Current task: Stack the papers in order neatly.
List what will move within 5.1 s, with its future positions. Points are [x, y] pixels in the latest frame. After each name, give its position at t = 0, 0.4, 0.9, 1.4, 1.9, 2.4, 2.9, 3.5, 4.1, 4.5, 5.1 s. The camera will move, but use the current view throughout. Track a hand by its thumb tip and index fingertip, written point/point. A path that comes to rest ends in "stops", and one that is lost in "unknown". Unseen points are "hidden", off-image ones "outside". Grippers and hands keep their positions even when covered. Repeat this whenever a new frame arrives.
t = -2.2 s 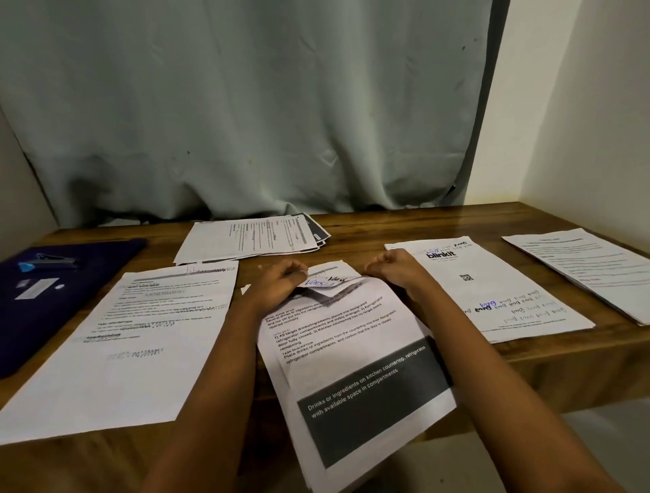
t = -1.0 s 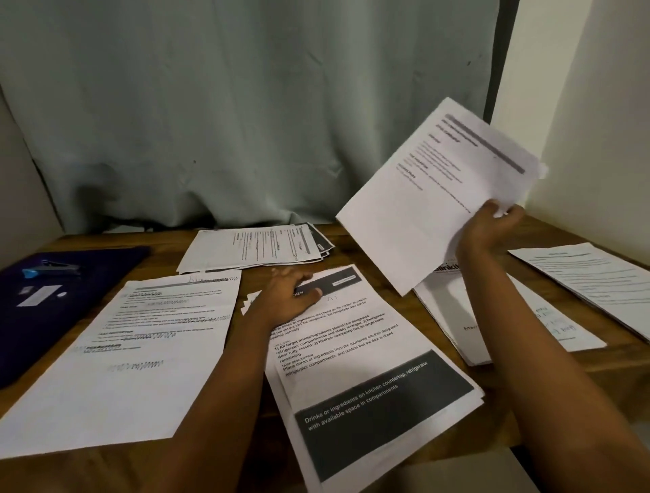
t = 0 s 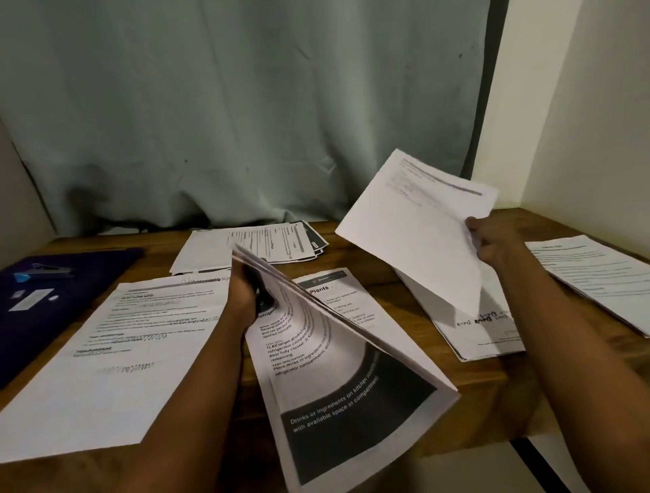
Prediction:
paper stack with dark-banded 2641 Kitchen cover: [330, 371] [336, 364] [351, 355] [345, 361] [341, 367] [349, 348] [346, 196] [326, 221] [320, 212] [314, 215] [323, 224]
printed sheet with grey header stripe: [421, 224] [387, 277] hidden hidden hidden hidden hidden hidden hidden hidden hidden
left hand: [246, 251]/[266, 259] [242, 251]/[265, 253] [262, 248]/[284, 272] [274, 246]/[270, 249] [307, 323]/[267, 310] [293, 319]/[288, 308] [290, 169]/[266, 152] [273, 196]/[254, 187] [261, 234]/[246, 229] [269, 272]/[255, 264] [269, 302]/[261, 277]
right hand: [467, 220]/[469, 223] [404, 240]/[403, 238] [366, 243]/[358, 265] [358, 321]/[368, 294] [351, 327]/[364, 296] [373, 305]/[380, 294] [401, 183]/[400, 170] [389, 214]/[388, 200] [377, 240]/[370, 226] [368, 258]/[363, 249] [381, 275]/[376, 270]

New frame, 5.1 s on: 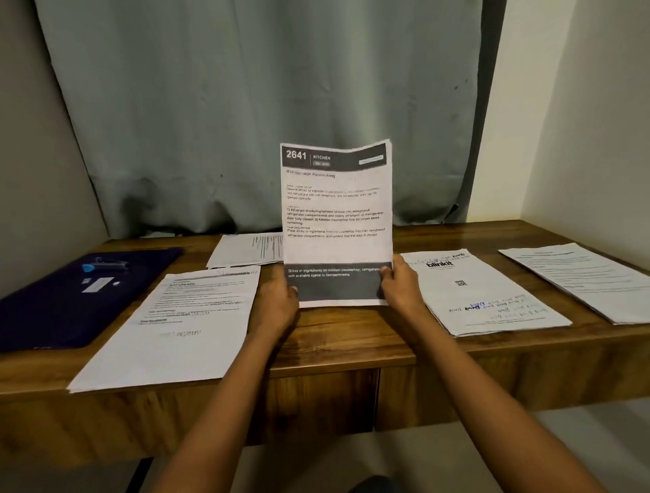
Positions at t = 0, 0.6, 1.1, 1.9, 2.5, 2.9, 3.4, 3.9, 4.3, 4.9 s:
paper stack with dark-banded 2641 Kitchen cover: [337, 224] [340, 310] [334, 312] [339, 307] [330, 308] [336, 309] [336, 309] [340, 309] [347, 302] [347, 302]
left hand: [293, 285]/[286, 265] [296, 334]/[288, 324] [316, 286]/[313, 273] [324, 305]/[308, 287] [323, 271]/[311, 257] [327, 282]/[313, 266] [321, 279]/[304, 266] [323, 277]/[292, 260] [397, 256]/[377, 242] [430, 286]/[418, 273]
right hand: [384, 266]/[381, 263] [400, 320]/[401, 315] [337, 292]/[342, 272] [358, 290]/[369, 273] [335, 282]/[339, 268] [332, 278]/[339, 272] [340, 269]/[351, 259] [357, 259]/[370, 250] [453, 245]/[458, 247] [501, 284]/[509, 287]

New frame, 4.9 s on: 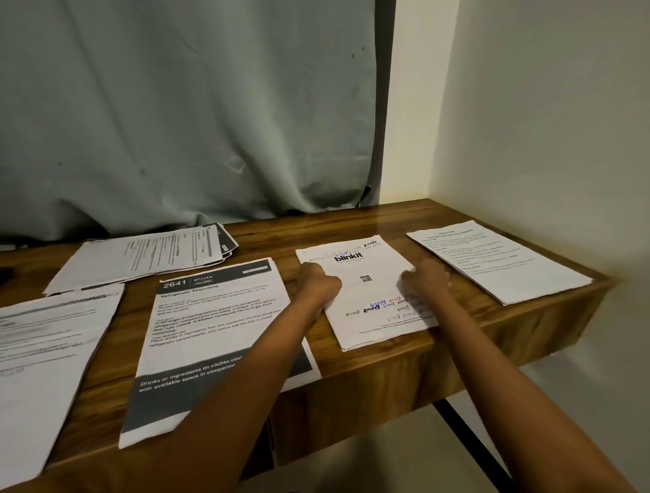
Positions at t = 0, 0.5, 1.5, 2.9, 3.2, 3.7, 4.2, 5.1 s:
paper stack with blinkit sheet: [368, 290] [370, 291] [378, 265] [269, 319] [268, 319] [300, 312] [348, 311] [302, 302]
left hand: [332, 286]/[322, 271] [319, 265]/[313, 256] [328, 237]/[305, 241] [322, 335]/[315, 298] [325, 340]/[315, 303] [364, 337]/[351, 303] [393, 296]/[384, 283] [251, 276]/[231, 256]
right hand: [406, 273]/[414, 274] [418, 277]/[414, 280] [430, 246]/[430, 246] [402, 294]/[433, 290] [403, 296]/[432, 287] [395, 288]/[407, 286] [396, 305]/[407, 296] [359, 293]/[367, 290]

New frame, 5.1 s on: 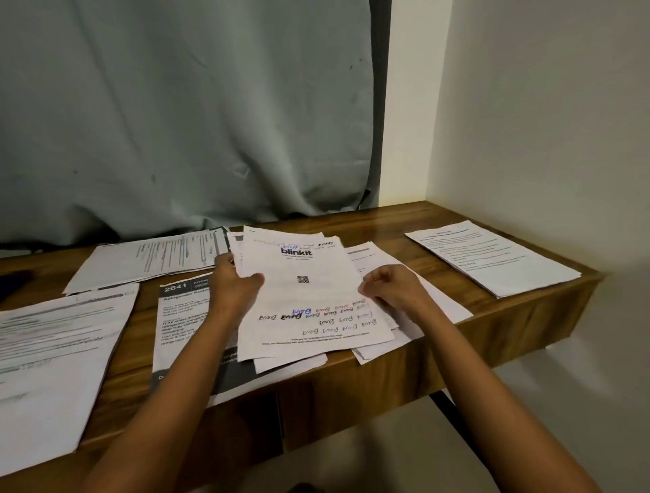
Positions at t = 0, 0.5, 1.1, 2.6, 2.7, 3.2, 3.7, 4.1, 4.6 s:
paper stack with blinkit sheet: [307, 297] [285, 310] [281, 307] [283, 370] stops
white sheet with short printed text: [391, 280] [380, 297] [420, 214] [288, 309] [288, 309] [291, 309] [268, 318] hidden hidden
sheet with QR code and photo: hidden hidden [395, 306] [381, 295] [381, 292] [400, 204] [313, 260] [284, 314] [282, 316]
printed sheet with thin grey header: hidden hidden hidden hidden hidden [393, 297] [393, 297] [393, 297] [382, 289]
left hand: [259, 274]/[240, 256] [234, 293]/[228, 275] [229, 294]/[226, 284] [233, 295]/[228, 278] [236, 295]/[229, 277] [256, 295]/[245, 280] [215, 262]/[218, 263] [258, 296]/[220, 265] [236, 304]/[213, 267]
right hand: [361, 288]/[367, 286] [406, 290]/[429, 285] [492, 212]/[488, 208] [424, 279]/[434, 270] [425, 272]/[432, 267] [475, 191]/[474, 190] [365, 255]/[363, 254] [345, 275]/[347, 277] [413, 285]/[440, 276]

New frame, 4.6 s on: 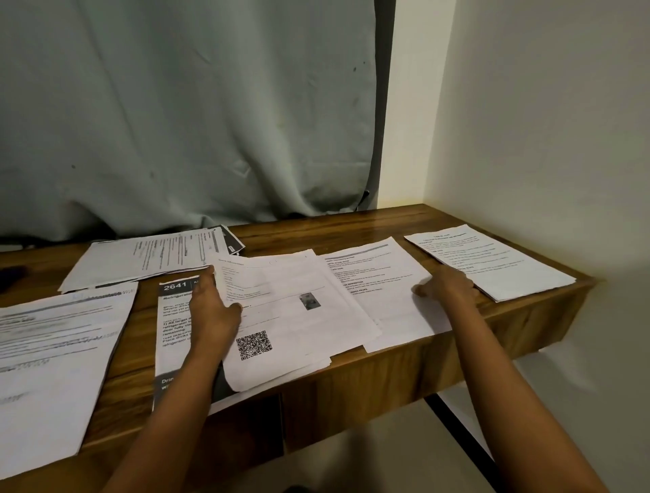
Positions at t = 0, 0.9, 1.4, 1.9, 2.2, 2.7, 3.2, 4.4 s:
paper stack with blinkit sheet: [280, 374] [280, 374] [295, 319] [299, 316] [301, 309] [326, 203] [347, 210] [352, 205]
sheet with QR code and photo: [284, 317] [271, 282] [285, 317] [298, 316] [301, 309] [329, 210] [347, 211] [351, 205]
printed sheet with thin grey header: [388, 293] [364, 235] hidden hidden hidden hidden hidden hidden
left hand: [237, 305]/[215, 268] [217, 288]/[209, 278] [239, 288]/[227, 276] [262, 296]/[248, 280] [249, 293]/[245, 279] [275, 184]/[270, 172] [299, 181]/[287, 174] [304, 213]/[293, 211]
right hand: [413, 288]/[440, 280] [401, 227]/[407, 224] [336, 275]/[343, 284] [325, 301]/[343, 286] [332, 297]/[346, 288] [379, 208]/[380, 197] [387, 214]/[392, 202] [395, 224]/[393, 218]

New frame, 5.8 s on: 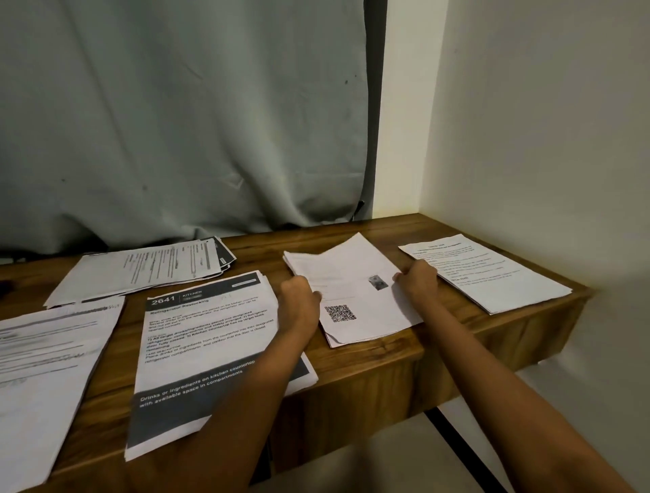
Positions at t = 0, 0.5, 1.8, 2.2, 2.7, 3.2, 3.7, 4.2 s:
stack of plain text pages: [482, 271] [482, 271] [489, 266] [489, 266] [494, 274] [464, 286] [453, 275] [450, 265]
left hand: [316, 291]/[307, 288] [326, 277]/[316, 275] [431, 312]/[410, 291] [432, 312]/[410, 291] [433, 265]/[421, 273] [436, 292]/[421, 273] [422, 271]/[416, 260] [421, 264]/[414, 253]
right hand: [398, 274]/[408, 274] [407, 272]/[408, 276] [464, 295]/[463, 288] [465, 290]/[461, 281] [459, 297]/[455, 283] [490, 270]/[501, 276] [483, 276]/[497, 276] [489, 270]/[490, 260]

